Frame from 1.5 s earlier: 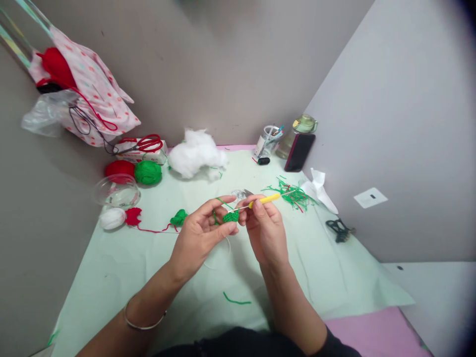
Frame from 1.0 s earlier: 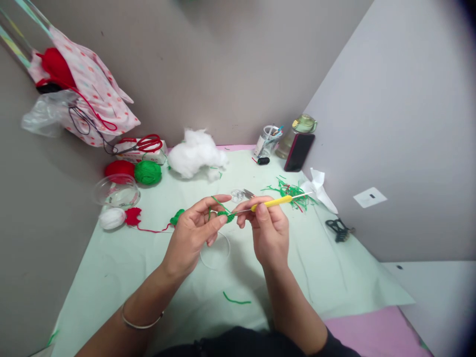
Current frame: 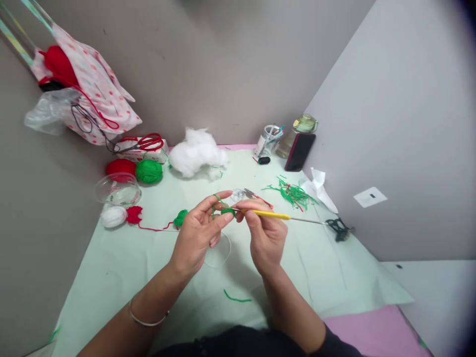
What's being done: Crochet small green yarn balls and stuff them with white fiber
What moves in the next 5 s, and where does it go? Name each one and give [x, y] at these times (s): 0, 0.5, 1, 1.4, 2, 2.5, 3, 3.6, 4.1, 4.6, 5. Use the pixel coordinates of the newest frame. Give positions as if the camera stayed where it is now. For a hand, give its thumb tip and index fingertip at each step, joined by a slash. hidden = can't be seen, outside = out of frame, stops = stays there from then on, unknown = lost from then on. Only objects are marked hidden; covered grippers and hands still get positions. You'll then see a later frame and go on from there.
yellow-handled crochet hook: [271, 214] [270, 211] [275, 206] [269, 228] [274, 203] [267, 202] [259, 197] [270, 211] [268, 211] [272, 201] [246, 244]
left hand: [235, 213]/[231, 193] [235, 215]/[234, 197] [230, 212]/[230, 197] [232, 211]/[235, 195] [234, 216]/[238, 195] [239, 218]/[233, 193] [234, 211]/[231, 193] [232, 212]/[225, 185] [237, 215]/[234, 192] [234, 214]/[234, 196] [236, 218]/[230, 191]
right hand: [243, 211]/[232, 207] [248, 207]/[238, 208] [259, 206]/[248, 207] [245, 218]/[236, 211] [259, 203]/[248, 206] [251, 202]/[243, 204] [252, 195]/[243, 199] [246, 209]/[237, 207] [248, 206]/[240, 207] [259, 199]/[249, 205] [234, 223]/[224, 215]

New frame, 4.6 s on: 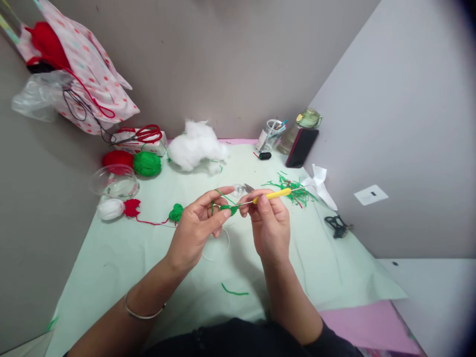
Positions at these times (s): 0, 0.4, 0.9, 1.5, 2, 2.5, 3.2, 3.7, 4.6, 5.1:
yellow-handled crochet hook: [273, 195] [246, 239] [268, 210] [273, 204] [276, 202] [257, 241] [272, 197] [270, 197] [273, 202] [278, 200]
left hand: [234, 208]/[234, 190] [236, 212]/[229, 185] [235, 208]/[232, 187] [232, 206]/[238, 191] [230, 208]/[232, 191] [232, 208]/[237, 190] [233, 213]/[240, 192] [232, 212]/[243, 195] [233, 208]/[238, 189] [232, 210]/[233, 189]
right hand: [260, 194]/[250, 199] [233, 218]/[224, 209] [241, 207]/[231, 201] [249, 200]/[241, 198] [256, 201]/[245, 203] [232, 216]/[225, 208] [261, 196]/[251, 201] [258, 198]/[250, 203] [255, 199]/[243, 201] [262, 200]/[249, 204]

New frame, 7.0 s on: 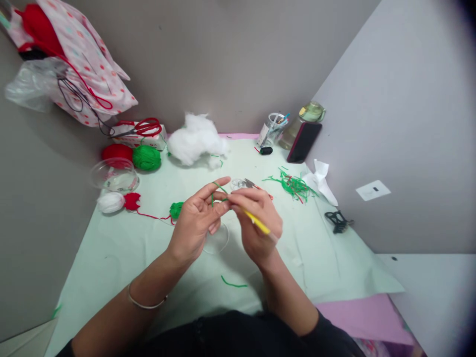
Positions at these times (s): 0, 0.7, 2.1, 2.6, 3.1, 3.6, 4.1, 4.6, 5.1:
yellow-handled crochet hook: [257, 222] [272, 196] [275, 190] [251, 237] [274, 202] [272, 189] [274, 191] [253, 233] [273, 209]
left hand: [234, 202]/[232, 179] [236, 203]/[238, 185] [234, 207]/[236, 183] [232, 208]/[231, 177] [233, 203]/[239, 186] [233, 208]/[241, 190] [234, 205]/[239, 186] [233, 204]/[231, 182] [236, 206]/[240, 186]
right hand: [236, 204]/[227, 199] [252, 193]/[242, 192] [261, 188]/[251, 194] [233, 211]/[223, 206] [251, 197]/[239, 196] [264, 187]/[253, 194] [263, 189]/[252, 192] [233, 213]/[224, 205] [246, 201]/[234, 197]

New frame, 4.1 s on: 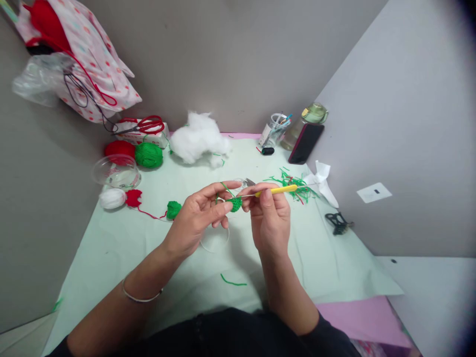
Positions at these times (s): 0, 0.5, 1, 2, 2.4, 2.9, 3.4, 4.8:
yellow-handled crochet hook: [277, 190] [254, 231] [275, 208] [274, 189] [278, 192] [248, 236] [287, 199] [284, 196]
small green crochet piece: [234, 204] [226, 201] [234, 204] [235, 206] [232, 207] [223, 203] [228, 206] [231, 206]
right hand: [265, 188]/[254, 191] [235, 211]/[226, 203] [248, 199]/[237, 195] [261, 188]/[251, 193] [262, 193]/[251, 196] [232, 211]/[223, 205] [270, 196]/[260, 196] [265, 195]/[252, 197]

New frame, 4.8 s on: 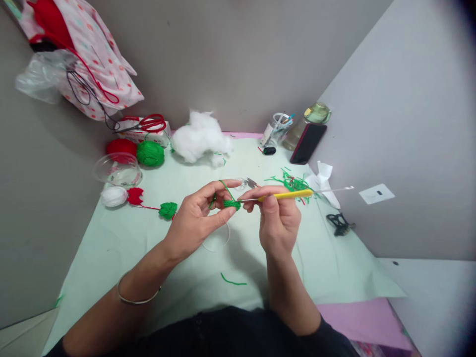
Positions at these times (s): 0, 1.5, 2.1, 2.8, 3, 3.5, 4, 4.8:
yellow-handled crochet hook: [286, 195] [288, 199] [288, 201] [293, 213] [294, 208] [293, 210] [281, 204] [285, 193]
left hand: [237, 207]/[240, 183] [231, 194]/[234, 180] [236, 198]/[234, 198] [241, 204]/[238, 195] [236, 202]/[237, 195] [239, 201]/[238, 196] [244, 207]/[241, 192] [237, 207]/[231, 173]
right hand: [267, 194]/[254, 197] [274, 195]/[263, 194] [266, 196]/[257, 195] [265, 201]/[255, 196] [269, 198]/[258, 195] [266, 201]/[255, 198] [256, 198]/[244, 196] [268, 194]/[254, 196]

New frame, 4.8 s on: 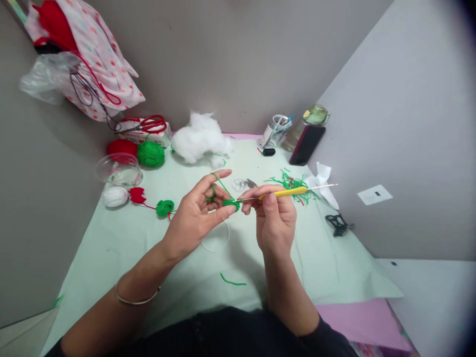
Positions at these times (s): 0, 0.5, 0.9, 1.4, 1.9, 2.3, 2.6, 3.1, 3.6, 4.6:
yellow-handled crochet hook: [284, 192] [282, 198] [280, 203] [276, 196] [275, 188] [280, 193] [283, 190] [246, 242] [279, 209] [278, 196]
left hand: [237, 207]/[231, 173] [238, 202]/[239, 181] [237, 200]/[240, 179] [240, 208]/[232, 171] [237, 208]/[242, 182] [239, 204]/[236, 175] [237, 206]/[235, 177] [238, 205]/[232, 174] [237, 201]/[235, 178] [235, 203]/[243, 184]

